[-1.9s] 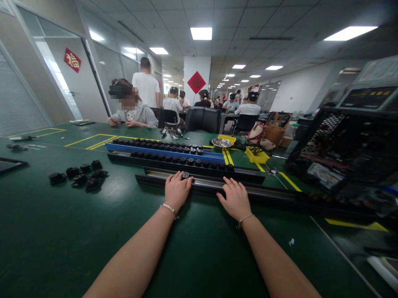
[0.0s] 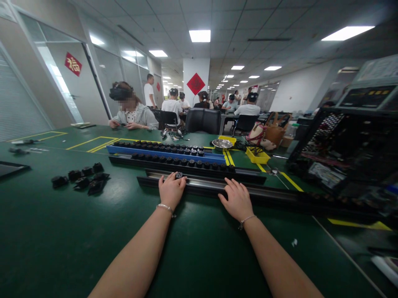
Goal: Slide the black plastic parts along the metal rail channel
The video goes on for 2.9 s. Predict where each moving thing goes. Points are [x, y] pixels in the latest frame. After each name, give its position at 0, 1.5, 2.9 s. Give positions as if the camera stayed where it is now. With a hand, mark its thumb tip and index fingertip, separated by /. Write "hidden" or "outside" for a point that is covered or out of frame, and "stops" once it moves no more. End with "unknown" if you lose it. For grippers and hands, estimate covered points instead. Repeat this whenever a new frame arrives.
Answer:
black plastic part: [178, 175] [172, 174] [155, 172]
left hand: [183, 178]/[186, 179] [178, 177]/[180, 176] [161, 172]/[161, 172]

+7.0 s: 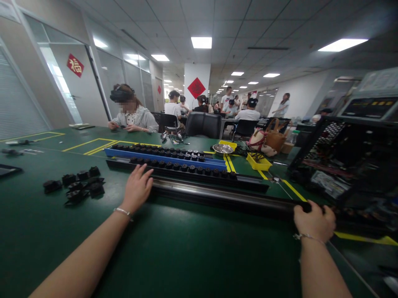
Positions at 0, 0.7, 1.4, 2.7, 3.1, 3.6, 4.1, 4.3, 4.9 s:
black plastic part: [306, 207] [306, 206] [303, 207] [291, 203] [285, 202] [280, 201] [277, 200] [274, 200] [269, 199]
left hand: [151, 179]/[152, 170] [180, 187]/[178, 179] stops
right hand: [298, 204]/[306, 201] [301, 205]/[309, 199] [298, 203]/[302, 201] [283, 201]/[288, 199] [278, 199]/[282, 197] [273, 198]/[277, 196] [269, 198]/[273, 195] [267, 198]/[271, 195] [263, 197]/[266, 195]

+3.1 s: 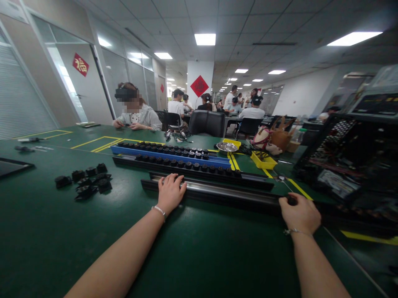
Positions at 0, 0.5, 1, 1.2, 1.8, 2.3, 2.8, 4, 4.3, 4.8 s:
black plastic part: [292, 200] [287, 199] [284, 198] [281, 198] [276, 197] [272, 196] [268, 196] [261, 196] [258, 195] [256, 195]
right hand: [285, 197]/[289, 195] [280, 196]/[284, 194] [275, 196]/[280, 193] [274, 196]/[277, 193] [270, 195]/[272, 192] [265, 194]/[268, 192] [263, 194]/[265, 191] [256, 194]/[260, 190] [255, 194]/[258, 190] [252, 194]/[255, 189]

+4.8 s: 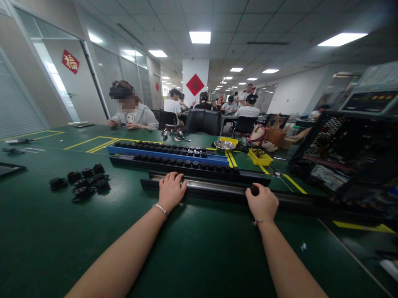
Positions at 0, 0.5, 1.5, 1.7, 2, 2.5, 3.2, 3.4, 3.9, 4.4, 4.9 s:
black plastic part: [254, 190] [249, 189] [245, 189] [244, 189] [244, 188] [242, 189] [241, 189] [237, 188] [237, 188] [234, 187] [228, 187]
left hand: [185, 181]/[183, 175] [185, 181]/[183, 175] [187, 183]/[190, 177] [190, 184]/[193, 178] stops
right hand: [250, 189]/[253, 185] [243, 187]/[247, 183] [239, 187]/[243, 183] [238, 187]/[243, 183] [238, 186]/[242, 183] [237, 187]/[239, 183] [236, 188]/[237, 183] [234, 187]/[234, 183] [233, 188]/[235, 183] [231, 189]/[233, 185] [231, 190]/[229, 185]

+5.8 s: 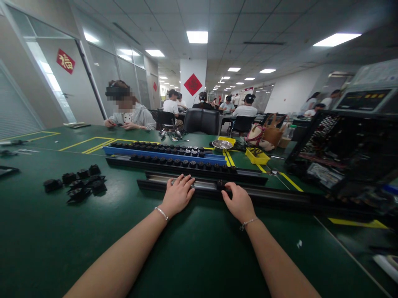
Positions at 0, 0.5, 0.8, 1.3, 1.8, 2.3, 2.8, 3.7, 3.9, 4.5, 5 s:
black plastic part: [221, 185] [219, 185] [218, 185] [215, 185] [213, 184] [211, 184] [211, 184] [202, 184] stops
left hand: [193, 189]/[195, 180] [193, 191]/[196, 181] [194, 191]/[196, 180] [194, 191]/[196, 181] [195, 192]/[196, 181] [200, 199]/[202, 184] [200, 199]/[202, 184] [201, 201]/[208, 184] stops
right hand: [224, 191]/[224, 187] [223, 192]/[220, 192] [222, 192]/[219, 191] [219, 194]/[218, 191] [217, 195]/[215, 191] [216, 197]/[214, 190] [216, 198]/[213, 190] [212, 201]/[208, 187] [212, 200]/[209, 185] [217, 198]/[212, 186] [219, 197]/[217, 186]

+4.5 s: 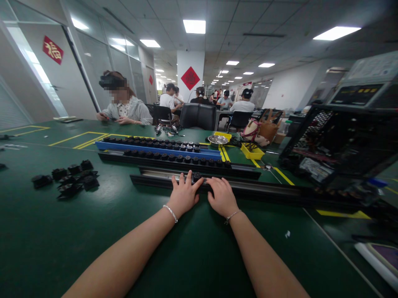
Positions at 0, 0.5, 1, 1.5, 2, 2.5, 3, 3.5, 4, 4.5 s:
black plastic part: [197, 177] [195, 177] [195, 176] [194, 176] [191, 175] [188, 175] [185, 174] [182, 173] [180, 173] [177, 173]
left hand: [198, 196]/[203, 178] [196, 195]/[200, 179] [196, 194]/[200, 179] [195, 193]/[200, 179] [193, 192]/[196, 178] [192, 192]/[195, 177] [194, 191]/[192, 177] [191, 184]/[189, 177] [188, 182]/[187, 176] [184, 179]/[185, 176]

